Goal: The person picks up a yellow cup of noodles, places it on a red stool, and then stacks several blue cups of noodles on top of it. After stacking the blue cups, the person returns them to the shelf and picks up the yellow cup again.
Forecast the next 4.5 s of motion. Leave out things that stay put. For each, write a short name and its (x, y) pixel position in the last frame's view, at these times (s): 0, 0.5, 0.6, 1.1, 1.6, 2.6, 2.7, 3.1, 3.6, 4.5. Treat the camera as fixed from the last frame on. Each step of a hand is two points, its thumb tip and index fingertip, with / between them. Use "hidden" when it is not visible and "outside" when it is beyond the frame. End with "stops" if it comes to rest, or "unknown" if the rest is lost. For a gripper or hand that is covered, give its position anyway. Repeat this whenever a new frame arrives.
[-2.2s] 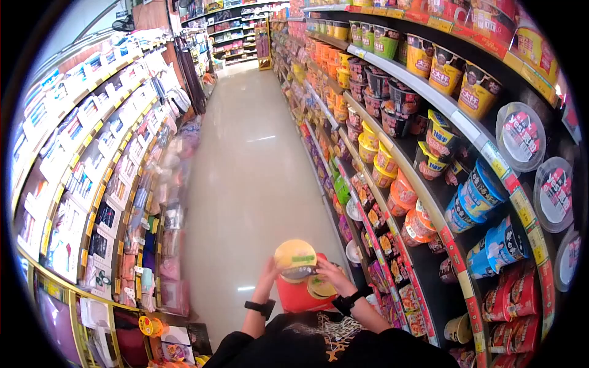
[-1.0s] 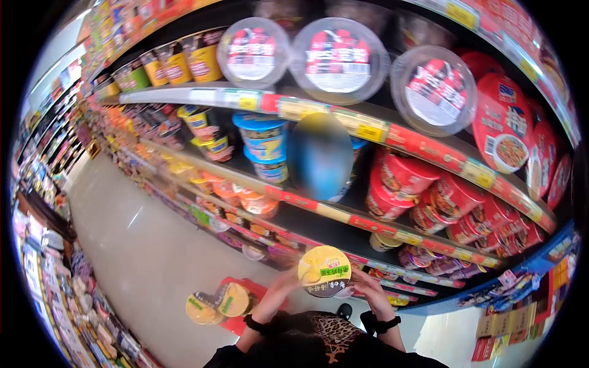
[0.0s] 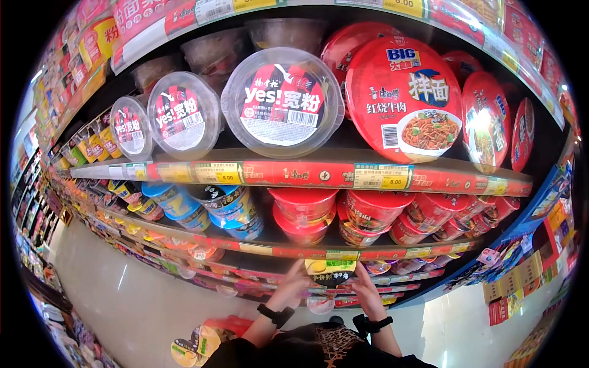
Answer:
left hand: (310, 282)/(311, 258) (312, 273)/(311, 257) (313, 274)/(311, 258) (317, 267)/(318, 254) (318, 253)/(318, 252) (311, 257)/(315, 254) (312, 255)/(315, 253) (314, 254)/(318, 253) (314, 252)/(317, 248) (244, 315)/(241, 305)
right hand: (353, 285)/(358, 263) (350, 277)/(355, 258) (350, 278)/(356, 260) (348, 268)/(353, 252) (343, 259)/(341, 253) (341, 263)/(340, 256) (340, 263)/(339, 257) (340, 261)/(338, 255) (342, 256)/(339, 251) (342, 291)/(338, 288)

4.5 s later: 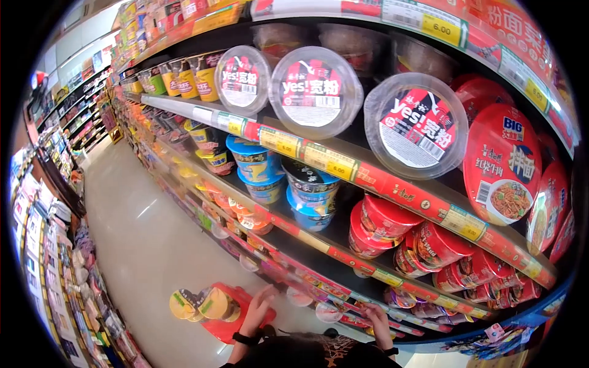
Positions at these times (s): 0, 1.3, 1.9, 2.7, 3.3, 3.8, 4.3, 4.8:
left hand: (271, 297)/(271, 286) (257, 309)/(254, 293) (251, 311)/(247, 294) (255, 314)/(250, 297) stops
right hand: (368, 310)/(366, 306) (348, 301)/(361, 308) (339, 297)/(351, 304) (333, 302)/(347, 307) (336, 305)/(344, 309) (333, 303)/(347, 309) (332, 302)/(345, 307) (331, 301)/(343, 305)

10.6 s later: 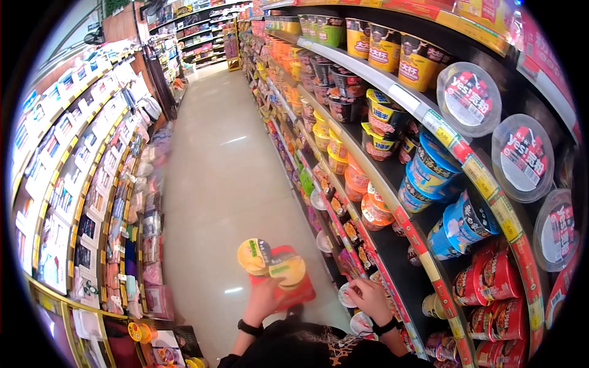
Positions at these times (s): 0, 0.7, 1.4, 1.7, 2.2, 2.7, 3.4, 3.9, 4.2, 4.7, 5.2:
yellow-lidded noodle cup: (287, 270) (286, 268) (288, 271) (306, 268) (383, 283) (421, 311) (423, 326) (430, 326) stops
left hand: (288, 293)/(283, 278) (275, 281)/(274, 272) (277, 279)/(278, 269) (288, 277)/(291, 264) (352, 292)/(364, 271) (401, 312)/(415, 293) (408, 323)/(423, 305) (416, 325)/(431, 310) (417, 321)/(427, 309) stops
right hand: (349, 290)/(354, 289) (300, 274)/(308, 257) (305, 278)/(303, 272) (328, 281)/(326, 270) (402, 308)/(405, 288) (423, 341)/(433, 324) (426, 354)/(433, 340) (431, 351)/(439, 337) (430, 348)/(439, 335) stops

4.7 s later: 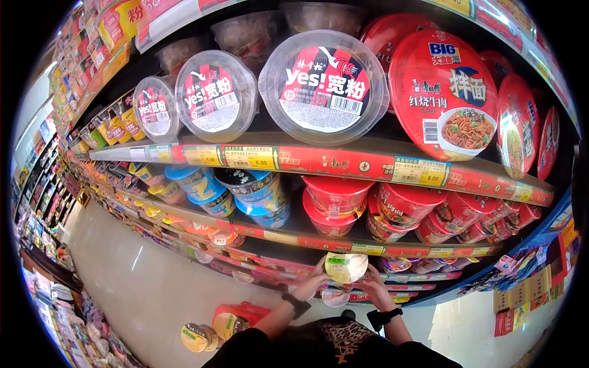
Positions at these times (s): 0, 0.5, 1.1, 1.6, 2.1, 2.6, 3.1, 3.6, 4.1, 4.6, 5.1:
yellow-lidded noodle cup: (346, 266) (349, 262) (351, 260) (351, 259) (351, 255) stops
left hand: (331, 276)/(331, 258) (334, 272)/(334, 257) (336, 265)/(336, 250) (338, 267)/(337, 254) (324, 271)/(320, 259) (247, 296)/(248, 285) (208, 327)/(206, 319) (202, 350)/(200, 349) (182, 353)/(183, 352) (182, 352)/(183, 353) (185, 347)/(186, 344)
right hand: (365, 282)/(366, 264) (368, 277)/(370, 259) (367, 271)/(372, 254) (364, 269)/(371, 254) (360, 275)/(361, 269) (329, 277)/(327, 279) (268, 287)/(268, 291) (228, 317)/(229, 315) (193, 328)/(194, 320) (189, 329)/(193, 321) (190, 334)/(190, 329)

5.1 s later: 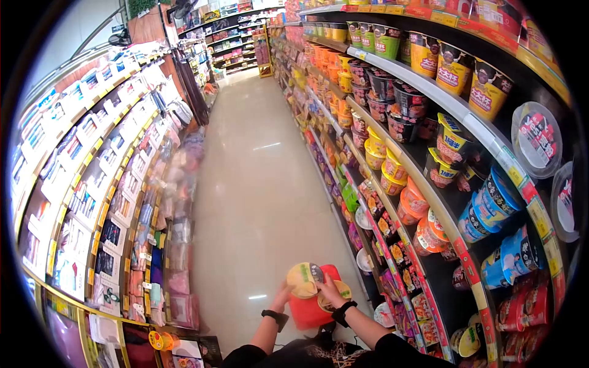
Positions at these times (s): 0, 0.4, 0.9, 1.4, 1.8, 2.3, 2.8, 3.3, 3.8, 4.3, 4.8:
yellow-lidded noodle cup: (306, 280) (325, 289) (396, 336) (429, 364) (435, 357) (463, 323) (461, 314) (464, 310) stops
left hand: (295, 285)/(292, 279) (312, 299)/(310, 287) (379, 349)/(385, 335) outside/(424, 355) (426, 364)/(435, 348) (459, 324)/(468, 311) (459, 312)/(461, 304) (455, 313)/(451, 304) (402, 301)/(403, 301) (337, 287)/(337, 284) (324, 296)/(323, 293)
right hand: (315, 281)/(315, 274) (346, 295)/(344, 286) (422, 352)/(422, 339) outside outside/(445, 367) (458, 345)/(463, 334) (457, 329)/(464, 321) (440, 331)/(446, 323) (416, 323)/(418, 315) (371, 307)/(375, 301) (347, 298)/(355, 292)

